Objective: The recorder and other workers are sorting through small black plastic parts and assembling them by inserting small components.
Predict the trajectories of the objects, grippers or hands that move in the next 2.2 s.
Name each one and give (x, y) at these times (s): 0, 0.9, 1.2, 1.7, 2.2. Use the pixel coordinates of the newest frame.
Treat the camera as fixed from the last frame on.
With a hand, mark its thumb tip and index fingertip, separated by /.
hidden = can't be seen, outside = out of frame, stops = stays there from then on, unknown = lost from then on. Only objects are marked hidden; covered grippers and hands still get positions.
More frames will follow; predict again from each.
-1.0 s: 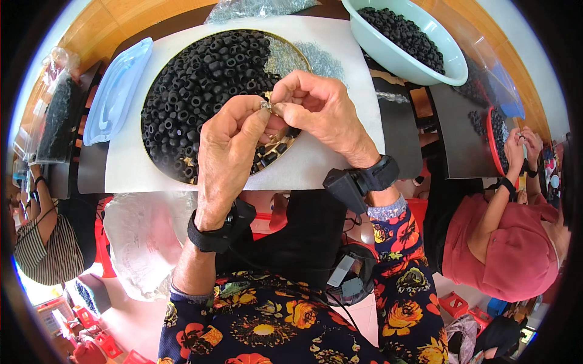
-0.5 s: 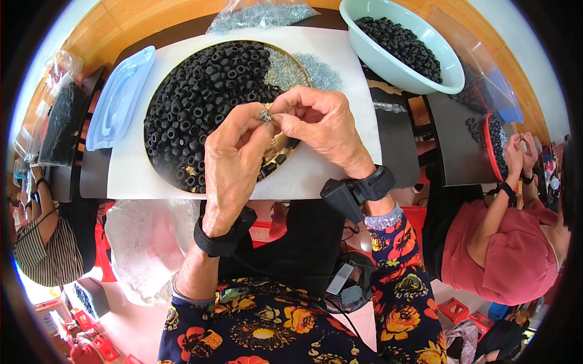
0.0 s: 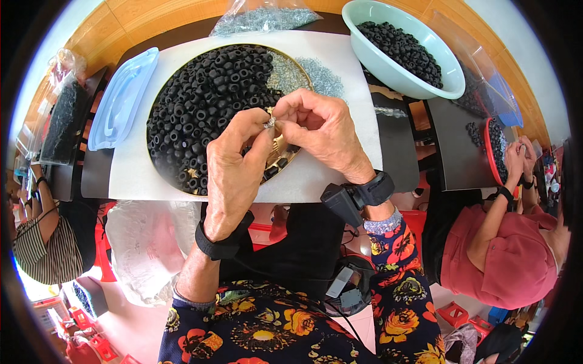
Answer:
left hand: (267, 132)/(268, 121) (265, 136)/(270, 129) (260, 129)/(268, 132) (271, 138)/(270, 118) (258, 120)/(264, 115)

